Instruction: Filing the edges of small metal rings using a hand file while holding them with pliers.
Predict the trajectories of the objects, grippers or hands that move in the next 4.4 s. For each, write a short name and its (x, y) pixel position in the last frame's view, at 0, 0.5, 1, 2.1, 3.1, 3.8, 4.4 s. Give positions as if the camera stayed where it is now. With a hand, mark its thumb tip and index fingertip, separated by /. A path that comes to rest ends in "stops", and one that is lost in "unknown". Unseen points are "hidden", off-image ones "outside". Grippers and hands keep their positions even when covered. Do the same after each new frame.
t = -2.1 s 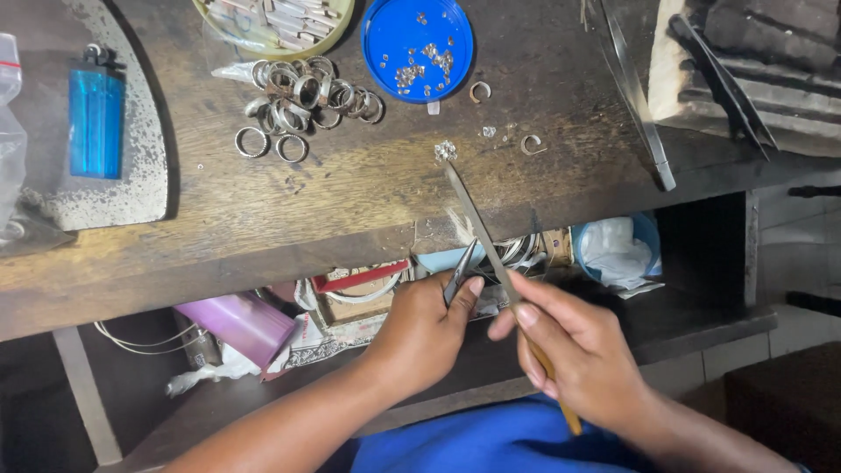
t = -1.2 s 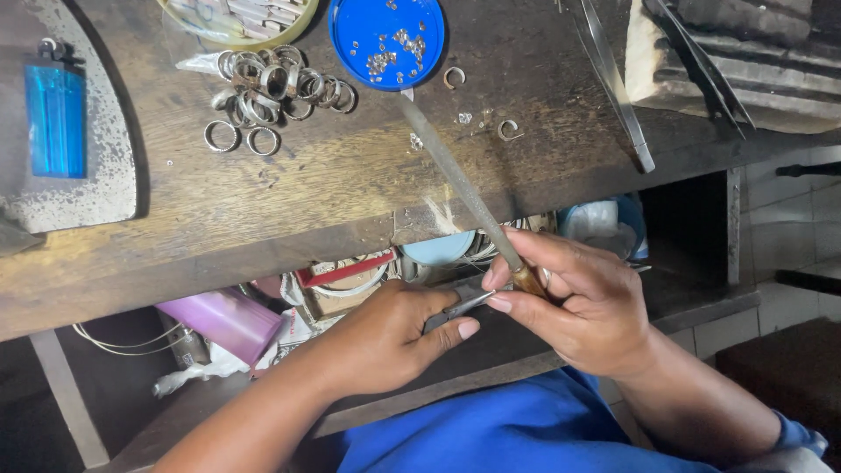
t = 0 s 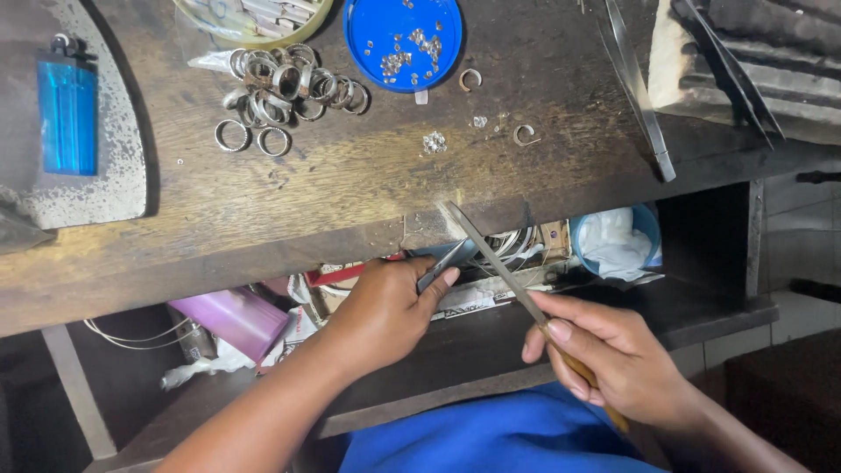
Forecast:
hand file with wooden handle: (536, 315) (532, 308) (497, 248) (499, 245) (540, 280) (545, 307) (531, 293)
needle-nose pliers: (432, 273) (431, 272) (444, 300) (446, 312) (424, 274) stops
tiny silver ring: (468, 239) (465, 239) (491, 282) (492, 298) (462, 240) stops
left hand: (454, 275)/(432, 303) (450, 273)/(442, 290) (464, 311)/(441, 318) (468, 324)/(443, 327) (448, 274)/(433, 295) (449, 274)/(445, 285) (449, 276)/(426, 305)
right hand: (557, 332)/(529, 288) (551, 326)/(526, 284) (501, 297)/(504, 233) (495, 307)/(507, 233) (557, 310)/(539, 260) (566, 328)/(540, 285) (550, 309)/(523, 269)

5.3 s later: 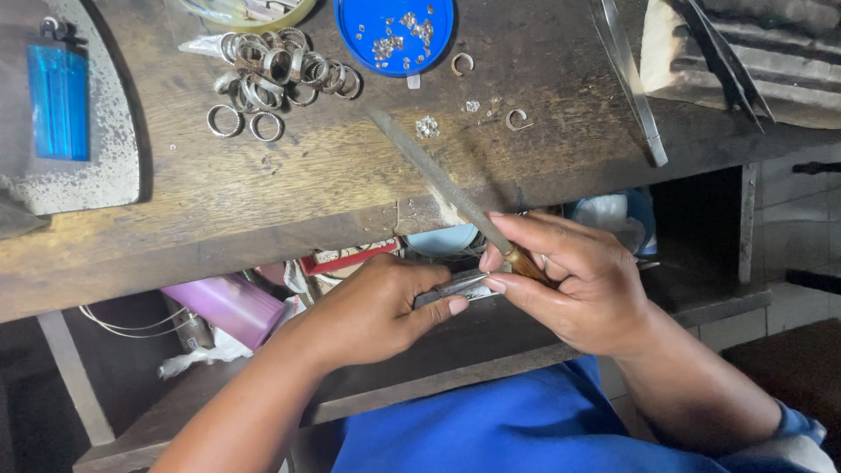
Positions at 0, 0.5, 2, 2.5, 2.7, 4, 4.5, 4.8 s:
hand file with wooden handle: (490, 233) (488, 225) (518, 214) (490, 235) (490, 232) (555, 270) (509, 214) (494, 218)
needle-nose pliers: (440, 293) (438, 287) (431, 270) (439, 289) (438, 291) (424, 257) (435, 268) (439, 290)
tiny silver ring: (488, 275) (486, 267) (472, 240) (487, 272) (486, 273) (460, 226) (476, 241) (485, 272)
left hand: (462, 307)/(440, 310) (460, 299)/(438, 306) (449, 273)/(424, 288) (455, 299)/(425, 305) (461, 302)/(435, 304) (440, 260)/(426, 280) (454, 276)/(430, 299) (465, 300)/(436, 310)
right hand: (490, 279)/(491, 217) (486, 275)/(491, 211) (539, 260)/(533, 203) (490, 276)/(498, 221) (489, 277)/(499, 220) (583, 288)/(553, 254) (513, 261)/(513, 200) (496, 274)/(499, 201)

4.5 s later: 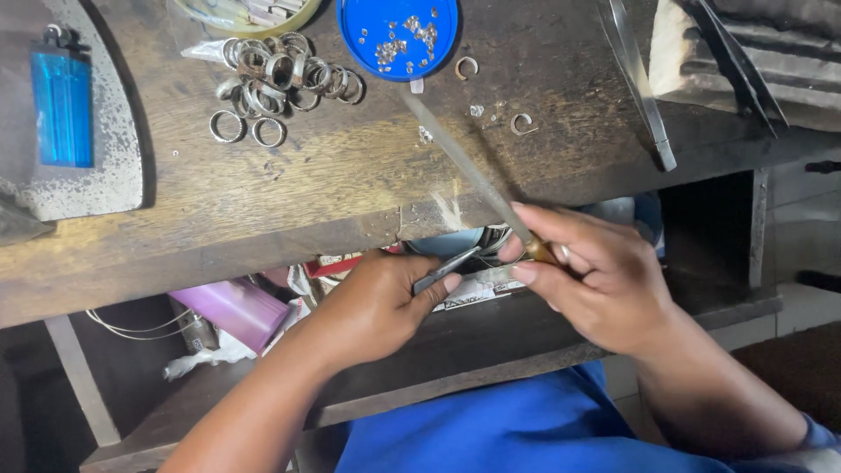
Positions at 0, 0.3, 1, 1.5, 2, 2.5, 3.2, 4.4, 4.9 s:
hand file with wooden handle: (513, 221) (497, 224) (498, 72) (463, 55) (469, 44) (540, 4) (573, 53) (569, 71) (569, 71)
needle-nose pliers: (438, 273) (442, 296) (447, 310) (456, 325) (454, 324) (451, 322) (437, 324) stops
tiny silver ring: (480, 247) (488, 278) hidden hidden hidden hidden hidden hidden hidden
left hand: (457, 282)/(433, 305) (467, 307)/(439, 316) (463, 315)/(451, 312) (452, 337)/(449, 313) (447, 337)/(446, 312) stops
right hand: (516, 268)/(517, 207) (499, 281)/(502, 207) (492, 117)/(492, 48) (450, 116)/(465, 38) (455, 114)/(476, 23) (518, 98)/outside (614, 105)/(583, 56) (533, 102)/(519, 111) (505, 122)/(489, 124)

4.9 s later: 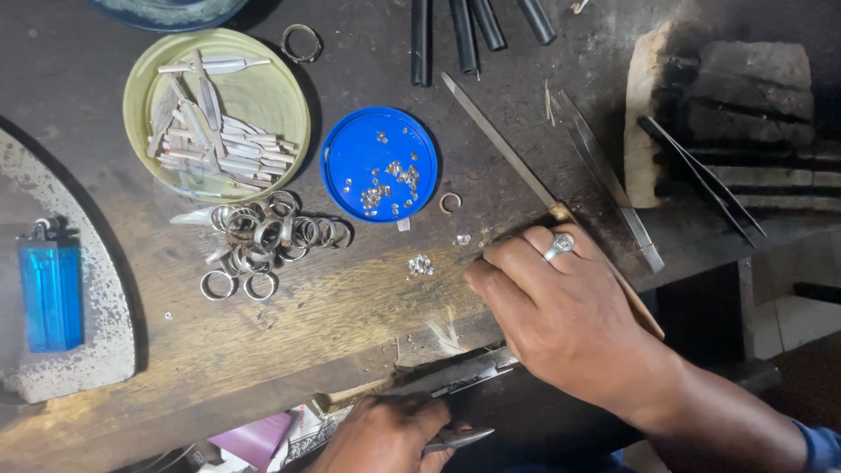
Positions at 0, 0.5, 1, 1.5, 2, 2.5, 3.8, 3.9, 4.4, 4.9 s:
needle-nose pliers: (447, 441) (440, 447) (419, 420) (409, 416) (406, 414) (414, 412) (445, 407) (445, 407) (440, 423) (444, 428)
tiny silver ring: hidden hidden hidden hidden hidden hidden (485, 380) (484, 380) (480, 383) (488, 399)
left hand: (451, 450)/(445, 427) (475, 444)/(435, 456) (483, 414)/(447, 451) (462, 410)/(432, 444) (459, 414)/(435, 445) (465, 414)/(441, 444) (462, 422)/(435, 421) (462, 420)/(436, 427) (473, 443)/(468, 426) (475, 452)/(453, 444)
right hand: (491, 274)/(476, 272) (519, 305)/(528, 306) (493, 307)/(499, 309) (496, 325)/(489, 291) (498, 321)/(489, 273) (499, 323)/(487, 264) (497, 387)/(457, 296) (496, 383)/(458, 295) (495, 398)/(473, 383) (498, 409)/(481, 408)

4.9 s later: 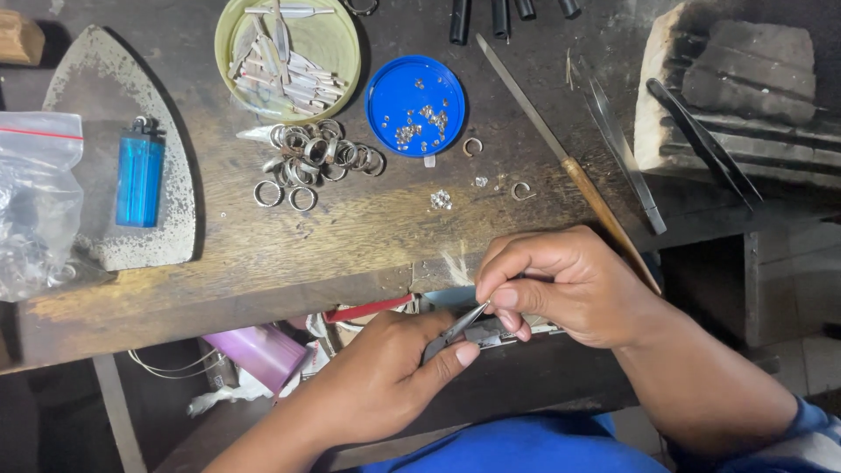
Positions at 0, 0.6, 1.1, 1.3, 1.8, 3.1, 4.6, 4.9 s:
hand file with wooden handle: (559, 151) (559, 151) (559, 151) (559, 151) (581, 154) (511, 348) (499, 266) (496, 265)
needle-nose pliers: (448, 335) (448, 336) (451, 328) (450, 328) (436, 320) (445, 313) (455, 341) (455, 340)
tiny silver ring: (489, 304) (489, 303) (488, 296) (488, 290) (464, 285) (471, 281) (492, 322) (490, 321)
left hand: (473, 350)/(454, 355) (473, 348)/(451, 356) (470, 338)/(452, 347) (468, 335)/(440, 358) (454, 321)/(422, 352) (460, 313)/(463, 308) (458, 353)/(446, 343) (458, 352)/(446, 342)
right hand: (497, 297)/(482, 301) (497, 298)/(483, 305) (522, 264)/(499, 258) (584, 186)/(580, 173) (606, 187)/(598, 178) (526, 369)/(509, 328) (496, 320)/(501, 256) (493, 319)/(499, 254)

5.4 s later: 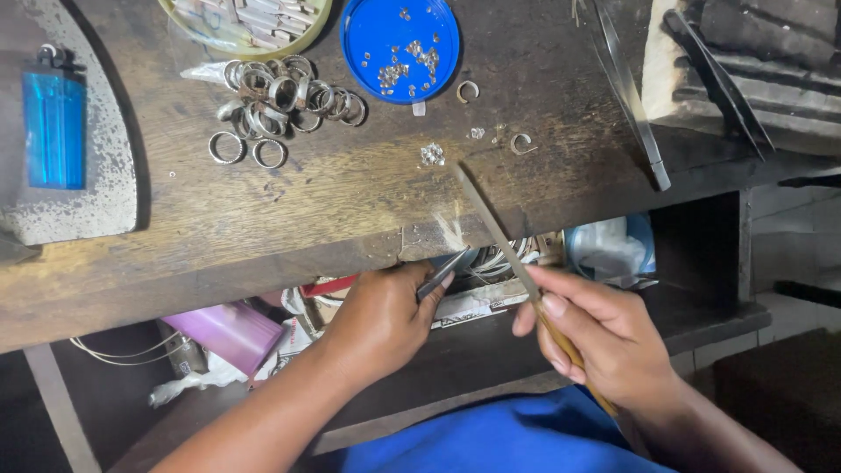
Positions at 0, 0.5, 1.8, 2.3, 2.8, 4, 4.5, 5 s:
hand file with wooden handle: (531, 288) (529, 305) (539, 309) (524, 304) (508, 292) (499, 275) (495, 269) (511, 248)
needle-nose pliers: (434, 281) (433, 280) (434, 279) (434, 279) (432, 281) (432, 279) (431, 279) (452, 303)
tiny silver ring: (467, 250) (468, 248) (470, 248) (468, 249) (468, 250) (468, 248) (467, 249) (499, 287)
left hand: (446, 280)/(430, 297) (446, 279)/(429, 302) (445, 284)/(438, 293) (444, 283)/(437, 293) (443, 284)/(436, 292) (438, 286)/(430, 295) (440, 284)/(428, 298) (429, 322)/(438, 304)
right hand: (553, 308)/(529, 264) (545, 317)/(520, 278) (557, 328)/(534, 285) (542, 323)/(519, 285) (528, 313)/(506, 274) (518, 292)/(495, 256) (517, 284)/(492, 248) (503, 296)/(502, 241)

